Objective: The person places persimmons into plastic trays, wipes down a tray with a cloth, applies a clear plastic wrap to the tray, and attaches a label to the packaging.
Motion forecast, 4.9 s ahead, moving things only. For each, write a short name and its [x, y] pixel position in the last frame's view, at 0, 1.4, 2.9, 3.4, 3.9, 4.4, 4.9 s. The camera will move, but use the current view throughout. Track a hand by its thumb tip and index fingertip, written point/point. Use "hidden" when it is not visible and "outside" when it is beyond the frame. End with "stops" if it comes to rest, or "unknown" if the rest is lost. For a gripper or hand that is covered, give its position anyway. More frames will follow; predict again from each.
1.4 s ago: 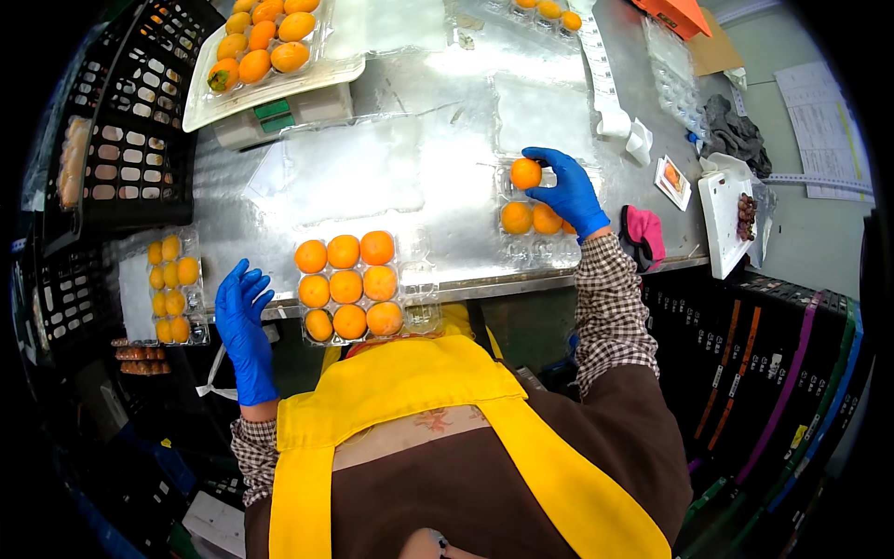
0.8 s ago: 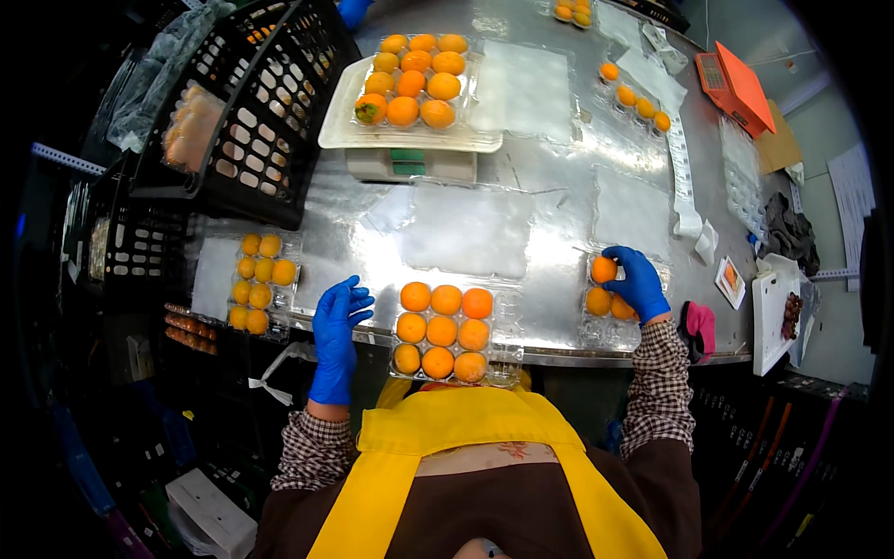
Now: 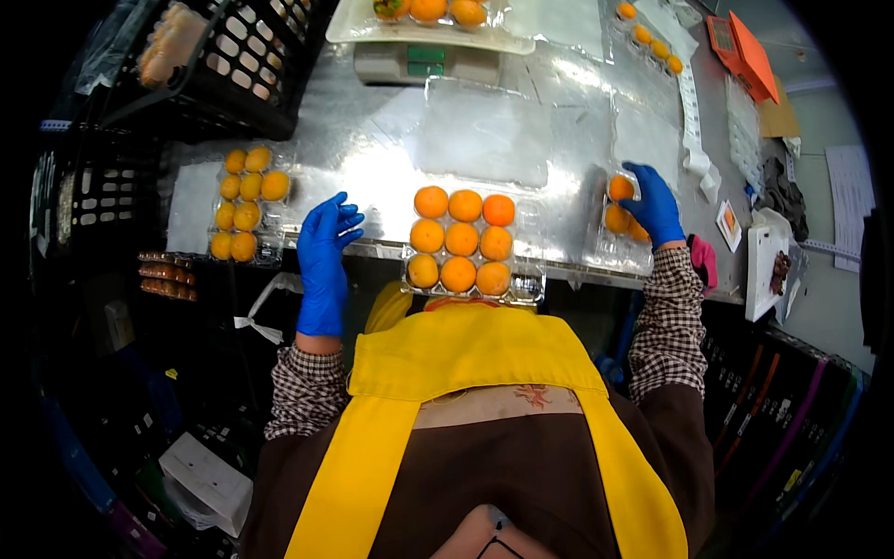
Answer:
deep orange persimmon: [499, 210] [541, 197] [509, 217] [516, 221] [656, 191] [637, 200] [640, 198]
left hand: [332, 205]/[345, 197] [394, 199]/[403, 188] [506, 237]/[491, 179] [509, 252]/[504, 167] [440, 217]/[419, 153] [421, 222]/[404, 170] [379, 206]/[359, 166]
right hand: [623, 198]/[626, 166] [568, 199]/[530, 179] [510, 245]/[544, 170] [534, 230]/[523, 180] [644, 203]/[663, 180] [634, 213]/[636, 185] [640, 207]/[643, 173]

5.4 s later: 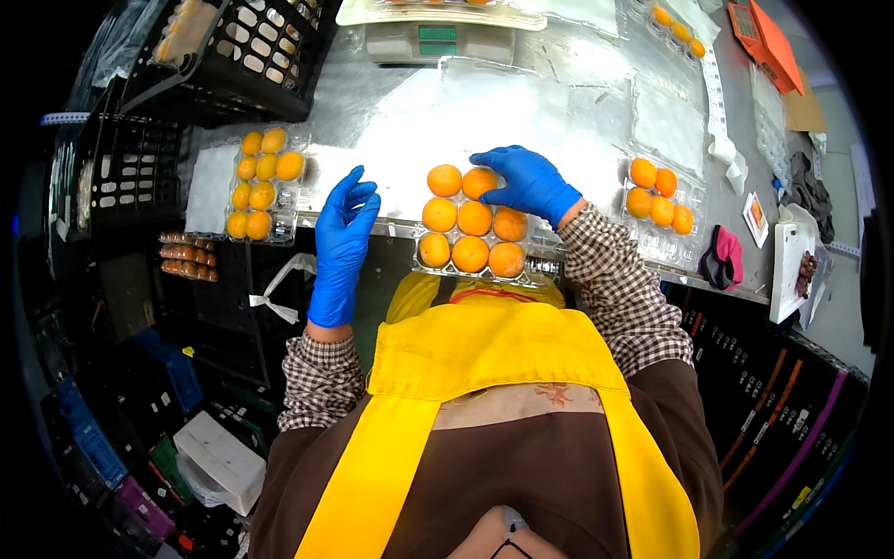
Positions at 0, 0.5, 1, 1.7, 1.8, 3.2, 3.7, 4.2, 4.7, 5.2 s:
orange persimmon: [479, 183] [483, 172] [596, 164] [676, 186] [676, 190] [685, 192] stops
orange persimmon: [444, 180] [444, 180] [444, 180] [444, 180] [444, 180] [701, 180] [695, 203] stops
orange persimmon: [510, 224] [510, 224] [510, 224] [510, 224] [510, 224] [510, 224] [510, 224] [510, 224] [510, 218] [567, 197]
left hand: [377, 199]/[362, 169] [363, 202]/[350, 176] [380, 186]/[375, 160] [407, 175]/[405, 148] [409, 175]/[407, 147] [360, 200]/[357, 182] [355, 200]/[351, 186] [403, 205]/[399, 184] [402, 207]/[399, 188] [395, 204]/[394, 184]
right hand: [487, 196]/[474, 159] [493, 186]/[486, 150] [619, 169]/[581, 155] [670, 192]/[684, 183] [671, 195]/[685, 185] [688, 187]/[702, 169] [694, 217]/[700, 191] [531, 234]/[527, 195] [516, 230]/[511, 190] [593, 200]/[554, 179]

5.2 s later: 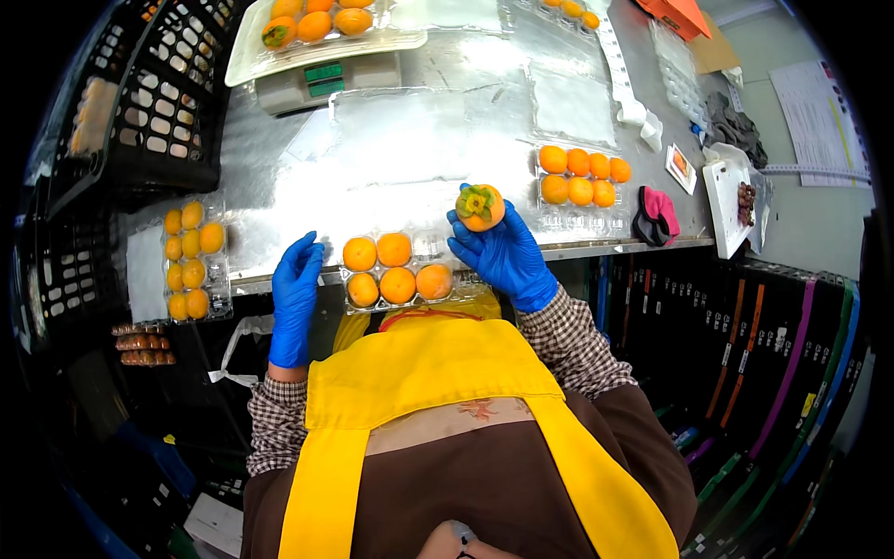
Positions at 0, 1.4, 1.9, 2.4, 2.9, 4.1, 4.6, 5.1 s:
orange persimmon: [479, 207] [412, 199] [457, 175] [492, 143] [592, 34] outside stops
left hand: [319, 252]/[314, 233] [366, 175]/[422, 174] [402, 147]/[453, 159] [436, 122]/[479, 137] [353, 137]/[369, 139] [231, 356]/[246, 348] [235, 345]/[245, 332] [340, 265]/[322, 232]
right hand: [507, 202]/[464, 191] [443, 236]/[458, 171] [461, 207]/[461, 137] [483, 170]/[476, 106] [579, 42]/[589, 24] outside outside [445, 234]/[426, 193]

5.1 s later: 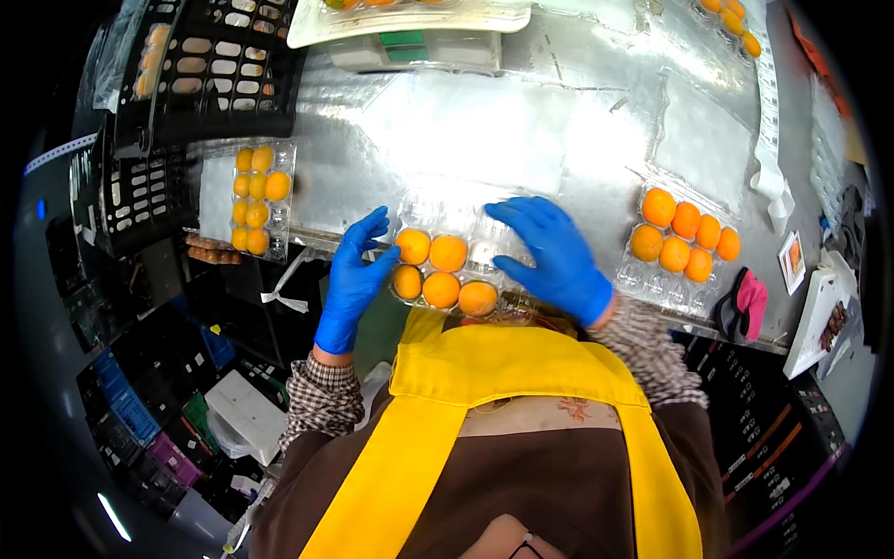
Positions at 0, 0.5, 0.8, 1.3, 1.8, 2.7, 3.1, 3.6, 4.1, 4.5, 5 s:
orange persimmon: [447, 253] [450, 250] [435, 259] [452, 258] [544, 216] [602, 174] [650, 174] [663, 182] [749, 103] [760, 37] [745, 34]
left hand: [394, 247]/[382, 209] [379, 242]/[373, 212] [397, 249]/[407, 220] [437, 232]/[461, 214] [497, 247]/[496, 174] [595, 191]/[588, 128] [644, 196]/[631, 120] [608, 129]/[601, 115] [331, 194]/[313, 183] [315, 238]/[297, 253] [315, 245]/[310, 245]
right hand: [502, 259]/[494, 210] [462, 258]/[456, 222] [450, 274]/[452, 219] [454, 279]/[473, 218] [583, 213]/[535, 197] [619, 221]/[644, 181] [616, 195]/[665, 156] [636, 199]/[670, 162] [731, 111]/[743, 95] [744, 39]/[758, 30] [738, 43]/[743, 28]

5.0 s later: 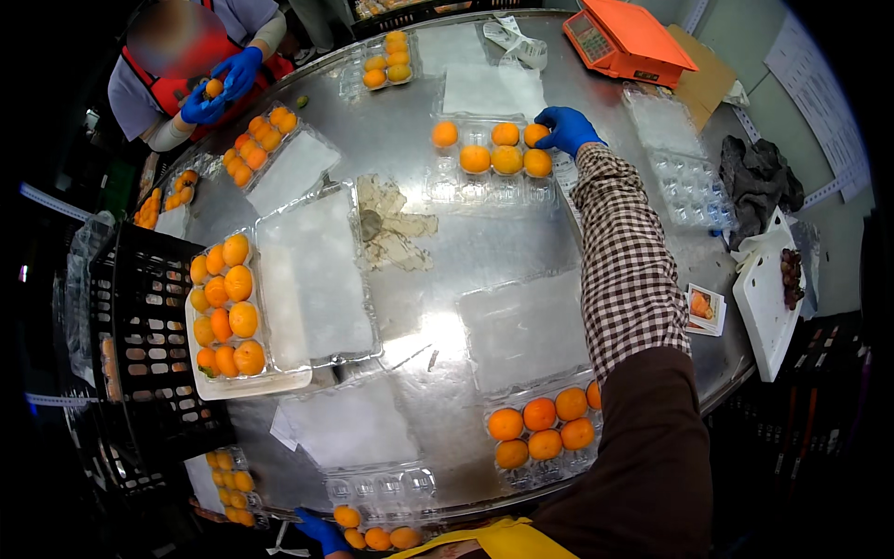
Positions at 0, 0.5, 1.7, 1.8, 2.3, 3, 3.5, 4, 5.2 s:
orange persimmon: [346, 516] [346, 516] [360, 506] [361, 506] [486, 443] [608, 396] [594, 433] stops
yellow-orange persimmon: [355, 537] [355, 537] [355, 537] [355, 537] [355, 537] [355, 537] [355, 537] [359, 535] [323, 534]
left hand: [293, 507]/[291, 504] [298, 507]/[298, 498] [304, 514]/[287, 507] [305, 512]/[288, 505] [292, 501]/[287, 494] [284, 493]/[279, 491] [313, 519]/[286, 509] [380, 537]/[356, 512] [331, 529]/[325, 510]
right hand: [540, 146]/[538, 122] [532, 133]/[546, 106] [373, 511]/[351, 489] [374, 510]/[352, 490] [489, 450]/[498, 417] [602, 403]/[618, 379] [486, 489]/[481, 467] [402, 541]/[369, 517] [374, 543]/[362, 516]

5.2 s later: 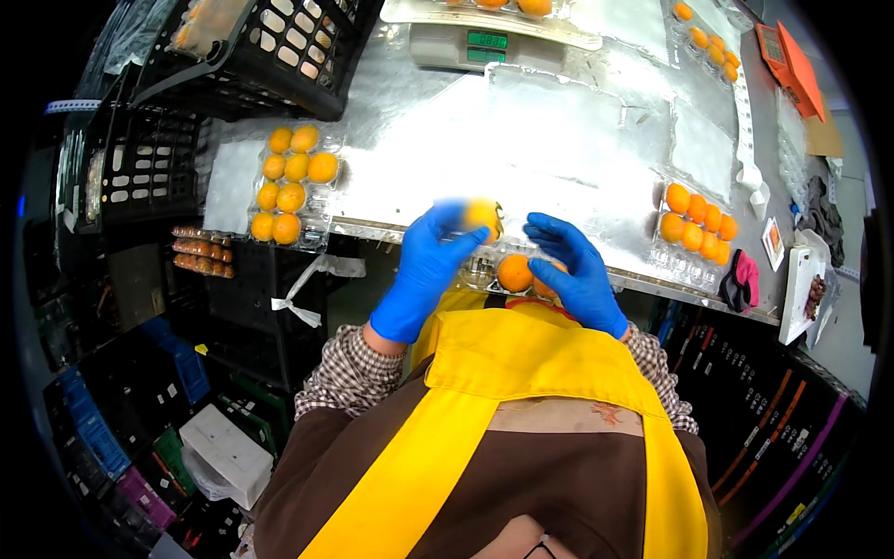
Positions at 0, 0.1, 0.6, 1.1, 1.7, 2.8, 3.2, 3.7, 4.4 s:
yellow-orange persimmon: [482, 221] [485, 222] [456, 214] [314, 203] stops
orange persimmon: [548, 279] [548, 279] hidden hidden hidden [553, 276] [550, 280] [577, 266] [597, 255]
left hand: [474, 228]/[474, 202] [493, 242]/[477, 203] [476, 242]/[442, 184] [341, 203]/[310, 188] [346, 217]/[307, 205] [504, 295]/[522, 248] [502, 292]/[521, 247] [530, 292]/[542, 225] [590, 246]/[589, 218]
right hand: [533, 261]/[532, 219] [528, 239]/[515, 215] [495, 211]/[467, 209] [466, 228]/[452, 224] [526, 232]/[511, 222] [559, 292]/[566, 244] [544, 298]/[548, 249] [571, 298]/[588, 228] [588, 283]/[615, 219]

